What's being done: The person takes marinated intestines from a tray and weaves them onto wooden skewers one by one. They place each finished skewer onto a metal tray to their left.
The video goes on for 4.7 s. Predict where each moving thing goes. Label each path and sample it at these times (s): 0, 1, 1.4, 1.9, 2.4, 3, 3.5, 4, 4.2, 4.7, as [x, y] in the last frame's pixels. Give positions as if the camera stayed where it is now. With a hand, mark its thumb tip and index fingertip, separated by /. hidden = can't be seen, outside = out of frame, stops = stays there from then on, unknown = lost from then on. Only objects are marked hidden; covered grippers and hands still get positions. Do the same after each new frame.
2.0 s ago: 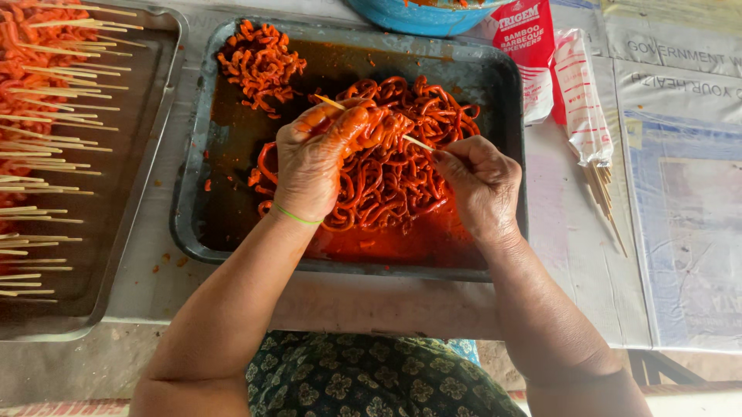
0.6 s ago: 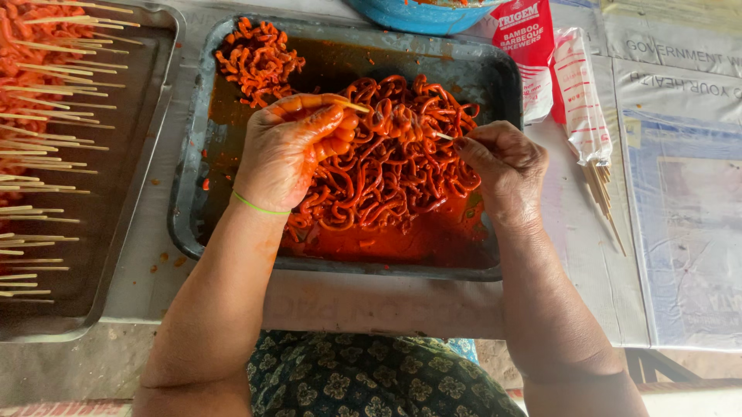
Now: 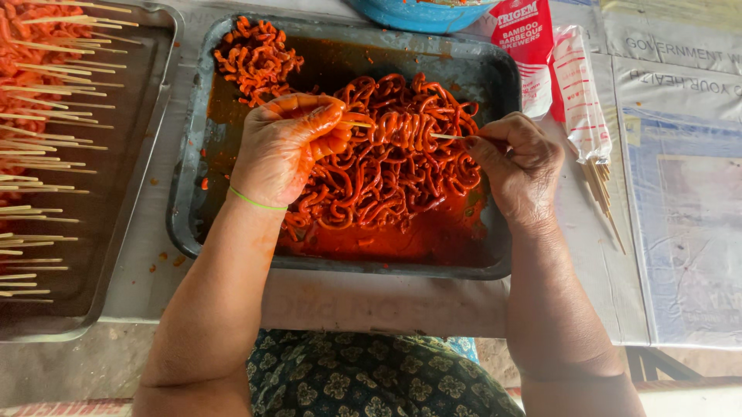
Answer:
wooden skewer: [406, 131] [384, 131] [389, 120] [372, 127] [366, 124] [365, 122] [357, 127] [360, 130] [363, 130] [370, 127]
marinated intestine strand: [402, 130] [375, 126] [381, 117] [367, 122] [355, 117] [355, 116] [349, 123] [369, 133] [372, 133] [380, 137]
left hand: [329, 107]/[334, 103] [337, 113]/[329, 107] [373, 151]/[372, 113] [354, 124]/[356, 109] [365, 132]/[366, 110] [365, 129]/[367, 109] [387, 150]/[391, 135] [362, 135]/[363, 122] [379, 143]/[378, 128] [336, 107]/[347, 109]
right hand: [470, 144]/[482, 141] [440, 154]/[449, 156] [447, 148]/[456, 152] [428, 160]/[431, 160] [425, 159]/[429, 162] [423, 159]/[429, 162] [419, 166]/[419, 160] [426, 167]/[424, 159] [425, 166]/[422, 160] [430, 166]/[428, 157]

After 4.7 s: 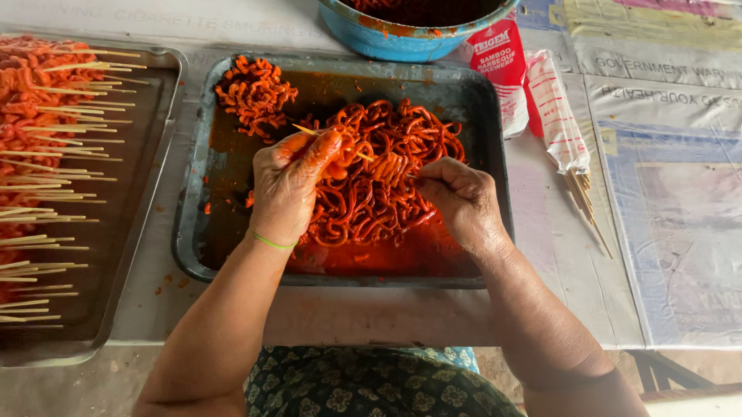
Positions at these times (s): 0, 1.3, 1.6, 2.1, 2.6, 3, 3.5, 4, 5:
wooden skewer: [362, 154] [360, 154] [370, 140] [388, 147] hidden hidden hidden hidden [411, 103]
marinated intestine strand: [371, 162] [377, 165] [388, 154] [416, 161] hidden hidden hidden hidden [430, 117]
marinated intestine strand: hidden hidden hidden hidden hidden hidden [308, 173] [300, 185] [332, 137]
left hand: [328, 139]/[339, 140] [336, 148]/[347, 131] [323, 140]/[345, 133] [405, 179]/[397, 168] [440, 189]/[442, 186] [460, 183]/[466, 176] [305, 165]/[308, 151] [301, 180]/[301, 178] [330, 103]/[329, 94]
right hand: [421, 186]/[419, 178] [419, 186]/[422, 180] [428, 183]/[428, 176] [444, 174]/[445, 172] [641, 111]/[608, 146] [632, 114]/[602, 143] [636, 112]/[594, 146] [555, 114]/[549, 129] [468, 146]/[469, 146]

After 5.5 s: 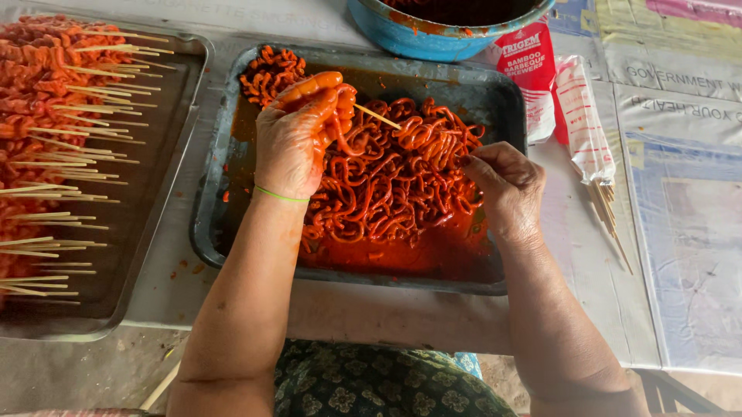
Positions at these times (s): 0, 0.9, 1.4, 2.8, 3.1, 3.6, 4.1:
wooden skewer: [408, 131] [403, 130] [403, 129] [408, 136] [406, 137] [424, 125] [413, 134]
marinated intestine strand: [343, 118] [349, 117] [352, 116] [359, 124] [362, 123] [375, 119] [367, 120]
left hand: [327, 93]/[333, 79] [335, 100]/[338, 91] [342, 102]/[343, 90] [343, 107]/[343, 97] [348, 106]/[353, 100] [356, 117]/[361, 105] [341, 107]/[344, 97]

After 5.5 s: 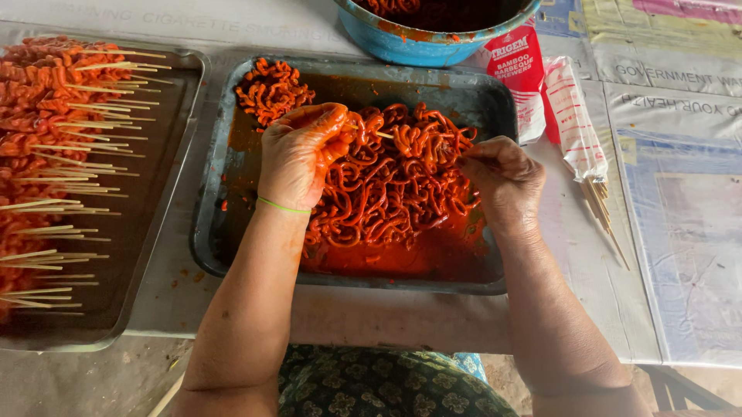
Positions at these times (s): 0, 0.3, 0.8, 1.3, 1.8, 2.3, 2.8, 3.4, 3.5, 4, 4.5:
wooden skewer: [406, 141] [406, 140] [391, 140] [404, 136] [402, 138] [400, 140] [396, 142] [392, 140] [393, 140] [393, 145] [386, 144]
marinated intestine strand: [427, 146] [429, 145] [409, 146] [431, 146] [427, 144] [420, 145] [415, 149] stops
marinated intestine strand: [362, 130] [363, 128] [358, 126] [363, 127] [360, 127] [359, 125] [356, 125] [381, 134] [382, 134] [383, 141] [376, 137]
left hand: [334, 112]/[337, 109] [335, 114]/[335, 108] [339, 112]/[343, 107] [335, 115]/[340, 103] [338, 114]/[337, 107] [342, 120]/[339, 108] [339, 114]/[346, 108] [361, 129]/[366, 123] [362, 130]/[366, 119] [368, 144]/[377, 135] [381, 147]/[369, 140]
right hand: [462, 164]/[471, 157] [466, 164]/[473, 160] [440, 168]/[441, 162] [464, 158]/[465, 157] [462, 160]/[468, 157] [457, 165]/[461, 161] [449, 170]/[451, 170] stops

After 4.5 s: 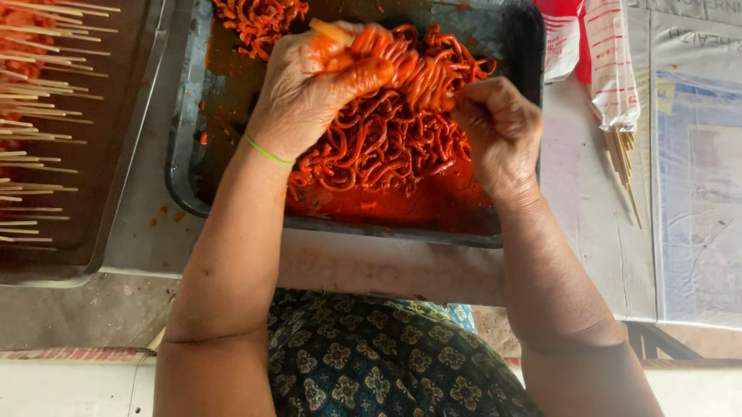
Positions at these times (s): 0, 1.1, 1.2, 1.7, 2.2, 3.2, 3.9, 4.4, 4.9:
wooden skewer: [392, 68] [462, 20] [454, 32] [460, 33] [465, 24] [409, 60] [407, 58] [439, 45] [416, 64]
marinated intestine strand: [429, 85] [480, 50] [473, 59] [478, 56] [485, 49] [441, 76] [435, 76] [462, 68] [447, 77]
marinated intestine strand: [381, 56] [453, 2] [442, 18] [445, 13] [453, 11] [397, 50] [394, 48] [427, 35] [402, 52]
marinated intestine strand: hidden [354, 19] [348, 29] [373, 78] [365, 59] [329, 52] [340, 57] [354, 29] [349, 32]
left hand: [387, 68]/[372, 59] outside outside [376, 82]/[375, 71] [369, 37]/[375, 17] [319, 12]/[318, 10] [337, 19]/[341, 8] [336, 25]/[344, 17] [328, 23]/[332, 11]
right hand: [460, 103]/[465, 108] [508, 81]/[504, 88] [504, 87]/[499, 94] [506, 79]/[505, 87] [513, 73]/[510, 87] [471, 95]/[473, 99] [465, 97]/[468, 103] [490, 86]/[493, 93] [479, 97]/[487, 95]

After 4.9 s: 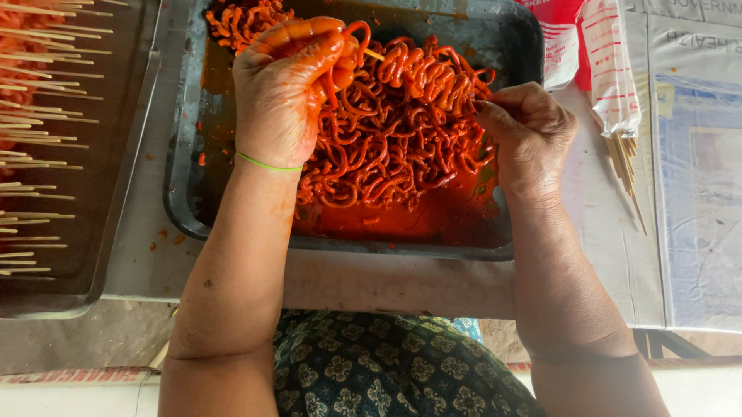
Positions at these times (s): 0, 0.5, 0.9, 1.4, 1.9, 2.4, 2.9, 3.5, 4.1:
marinated intestine strand: [402, 65] [400, 64] [413, 62] [408, 71] [400, 70] [404, 69] [417, 62] [408, 71] [406, 74]
marinated intestine strand: [350, 49] [352, 48] [367, 56] [357, 59] [357, 61] [366, 59] [368, 52] [361, 55] [358, 57]
left hand: [329, 40]/[333, 28] [340, 44]/[343, 31] [352, 52]/[360, 41] [331, 39]/[334, 34] [349, 46]/[350, 36] [353, 56]/[360, 40] [341, 52]/[346, 38] [329, 38]/[330, 27] [328, 36]/[327, 26]
right hand: [481, 109]/[489, 107] [478, 111]/[484, 111] [485, 102]/[493, 107] [490, 105]/[500, 105] [479, 108]/[491, 110] [481, 107]/[482, 108] [496, 103]/[502, 104] [487, 109]/[496, 107] [481, 111]/[494, 111]

